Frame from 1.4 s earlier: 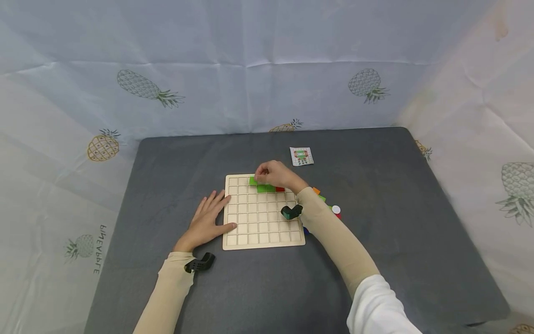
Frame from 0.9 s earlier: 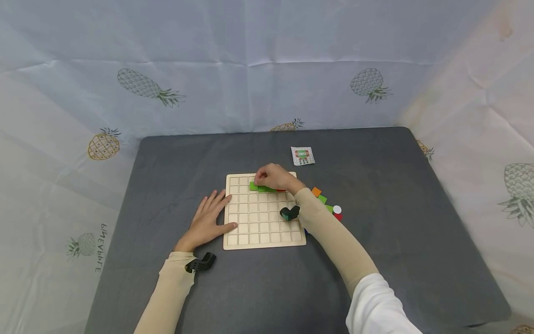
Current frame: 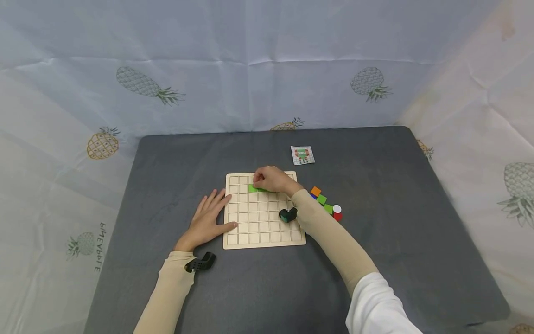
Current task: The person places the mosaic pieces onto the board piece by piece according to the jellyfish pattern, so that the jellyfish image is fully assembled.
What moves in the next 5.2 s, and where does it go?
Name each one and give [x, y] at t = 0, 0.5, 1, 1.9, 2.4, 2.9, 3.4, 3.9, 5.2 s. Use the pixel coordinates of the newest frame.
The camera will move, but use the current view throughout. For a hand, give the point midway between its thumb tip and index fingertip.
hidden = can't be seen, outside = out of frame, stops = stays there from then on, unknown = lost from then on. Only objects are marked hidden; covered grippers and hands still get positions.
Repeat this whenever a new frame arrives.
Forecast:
red quarter-circle tile: hidden hidden [306, 208] [306, 208] [306, 208] [306, 208] [307, 207] [308, 204] [264, 183]
right hand: [252, 186] [253, 175] [285, 168] [311, 192] [306, 208] [305, 208] [304, 212] [304, 207] [262, 183]

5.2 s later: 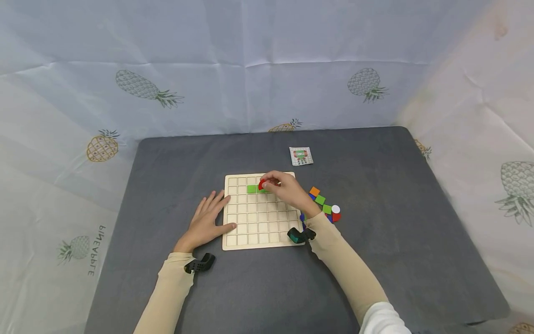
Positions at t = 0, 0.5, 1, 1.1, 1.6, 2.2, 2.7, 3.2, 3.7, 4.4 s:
red quarter-circle tile: [262, 184] [247, 183] [242, 186] stops
right hand: [261, 184] [248, 181] [241, 183] [241, 184] [242, 186] [241, 189] [242, 179] [267, 171] [291, 172] [306, 175]

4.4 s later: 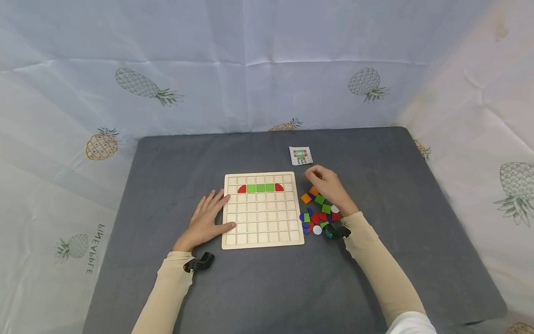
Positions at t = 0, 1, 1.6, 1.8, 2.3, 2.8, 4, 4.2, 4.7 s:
orange square tile: [314, 191] [314, 190] [314, 192] [312, 189] [296, 180] [287, 183] [279, 192] stops
right hand: [306, 174] [316, 191] [314, 193] [312, 191] [297, 182] [288, 183] [281, 190] stops

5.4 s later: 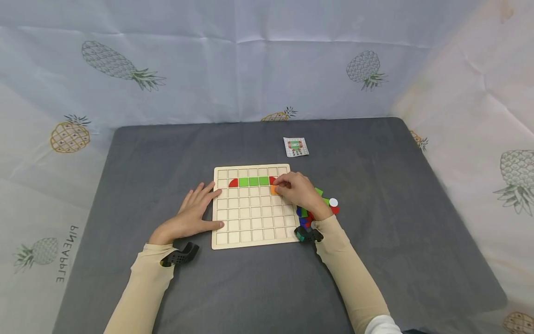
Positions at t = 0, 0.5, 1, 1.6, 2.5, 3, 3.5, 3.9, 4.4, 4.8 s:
right hand: [273, 189] [281, 179] [303, 176] [314, 186] [319, 194] [332, 201] [332, 204] [333, 205] [334, 213] [335, 217]

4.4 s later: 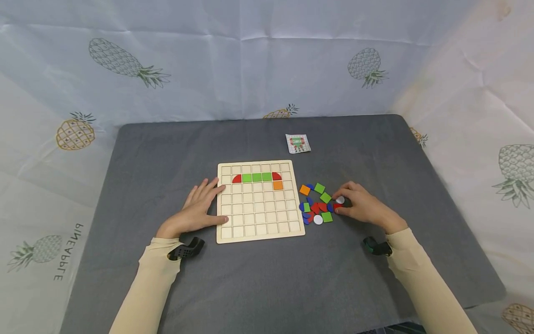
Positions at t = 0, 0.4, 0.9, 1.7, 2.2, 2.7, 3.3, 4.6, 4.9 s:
red quarter-circle tile: [337, 207] [337, 207] [336, 193] [320, 181] [310, 173] [297, 176] [285, 182] [279, 195] [279, 195]
right hand: [336, 208] [337, 212] [332, 198] [316, 178] [310, 170] [299, 174] [288, 183] [282, 193] [281, 193]

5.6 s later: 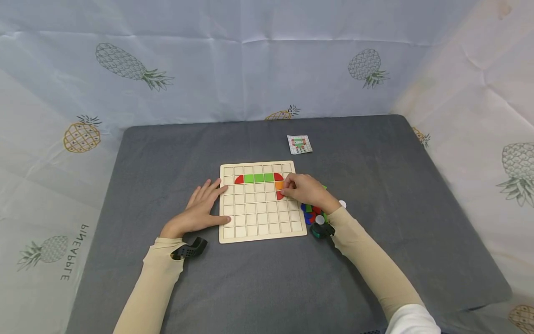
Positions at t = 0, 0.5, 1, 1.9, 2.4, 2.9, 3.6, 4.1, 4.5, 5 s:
white round eye tile: [343, 204] [343, 204] [343, 204] [343, 204] [341, 204] [341, 204] [341, 197] [344, 197] [341, 193] [328, 180]
right hand: [283, 192] [284, 184] [310, 176] [340, 188] [342, 204] [342, 208] [343, 201] [344, 201] [341, 196] [328, 183]

